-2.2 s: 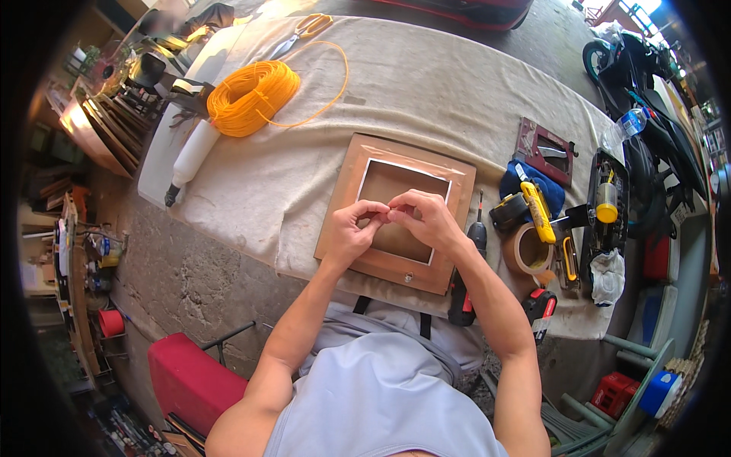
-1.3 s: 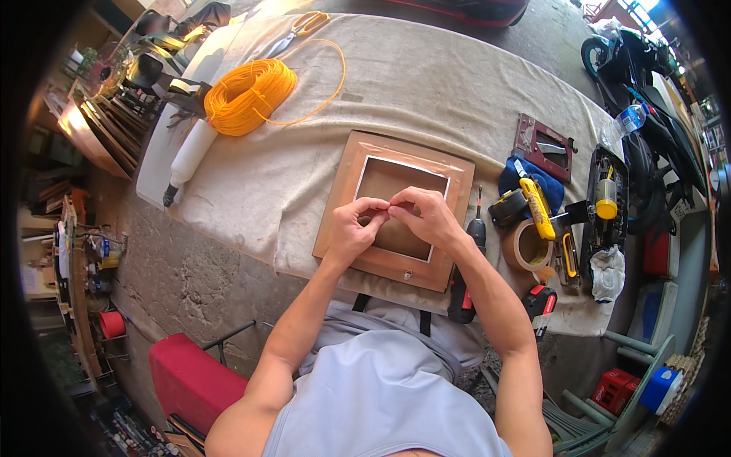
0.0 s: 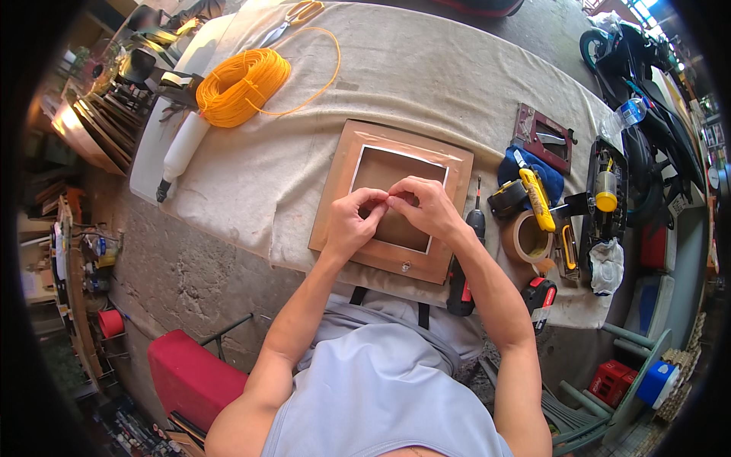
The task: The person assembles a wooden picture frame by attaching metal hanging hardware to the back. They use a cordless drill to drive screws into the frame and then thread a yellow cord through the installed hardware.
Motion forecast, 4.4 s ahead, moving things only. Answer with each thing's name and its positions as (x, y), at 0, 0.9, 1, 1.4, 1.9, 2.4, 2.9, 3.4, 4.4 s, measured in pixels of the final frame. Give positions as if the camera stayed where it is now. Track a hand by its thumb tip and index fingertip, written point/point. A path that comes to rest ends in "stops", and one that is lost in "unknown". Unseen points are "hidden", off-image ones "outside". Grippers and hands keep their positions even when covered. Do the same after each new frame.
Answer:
left hand: (385, 203)/(387, 196) (385, 204)/(387, 196) (386, 204)/(388, 196) (386, 204)/(388, 195) (387, 205)/(388, 196) (385, 208)/(387, 193) (391, 200)/(390, 192) (394, 195)/(392, 190) (379, 191)/(383, 182)
right hand: (389, 202)/(391, 195) (391, 202)/(393, 194) (391, 202)/(393, 194) (392, 202)/(394, 194) (393, 202)/(395, 194) (404, 190)/(402, 183) (400, 200)/(396, 192) (400, 195)/(399, 187) (400, 184)/(401, 176)

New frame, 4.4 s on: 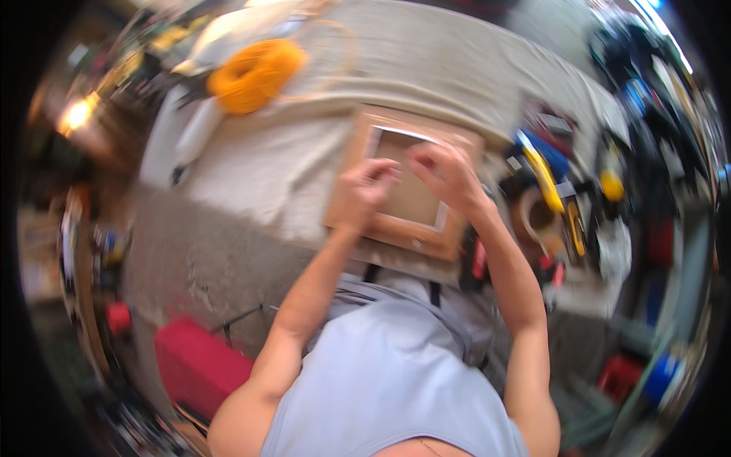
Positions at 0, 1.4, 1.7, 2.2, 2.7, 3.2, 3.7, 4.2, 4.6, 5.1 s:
black and red cordless drill: (476, 258) (482, 262) (484, 264) (522, 208) (521, 183) (533, 134) (525, 115) (519, 101) stops
left hand: (392, 174)/(395, 165) (431, 128)/(430, 126) (431, 130)/(432, 128) (440, 131)/(441, 129) (444, 134)/(445, 130) (445, 132)/(447, 131) (446, 134)/(448, 131) (446, 138)/(449, 132) (447, 140)/(451, 137) (446, 142)/(443, 143)
right hand: (412, 166)/(413, 158) (490, 288)/(500, 241) (494, 292)/(503, 245) (497, 246)/(506, 227) (500, 226)/(507, 205) (546, 191)/(535, 169) (557, 152)/(542, 121) (554, 137)/(541, 115) (552, 138)/(539, 112) (558, 132)/(545, 106)

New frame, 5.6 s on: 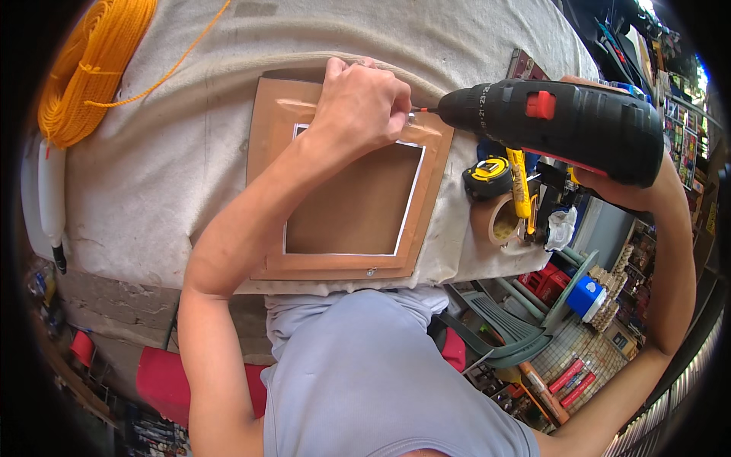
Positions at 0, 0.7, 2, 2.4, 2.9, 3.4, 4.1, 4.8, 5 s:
black and red cordless drill: (560, 127) (560, 153) (487, 61) (493, 71) (532, 101) stops
coiled yellow cord: (96, 69) (96, 69) (96, 69) (90, 62) (59, 108) (78, 82) (97, 66) (98, 65) (98, 59)
left hand: (393, 112)/(396, 115) (398, 114)/(402, 115) (281, 62)/(271, 46) (169, 85)/(159, 73) (250, 145)/(246, 134) (223, 135)/(219, 132) (210, 144)/(204, 139) stops
right hand: (580, 180)/(576, 136) (576, 180)/(558, 129) (509, 78)/(499, 35) (504, 97)/(509, 65) (411, 181)/(418, 156) (559, 418)/(576, 429) (574, 433)/(586, 430) (578, 426)/(565, 427) (582, 417)/(564, 418)

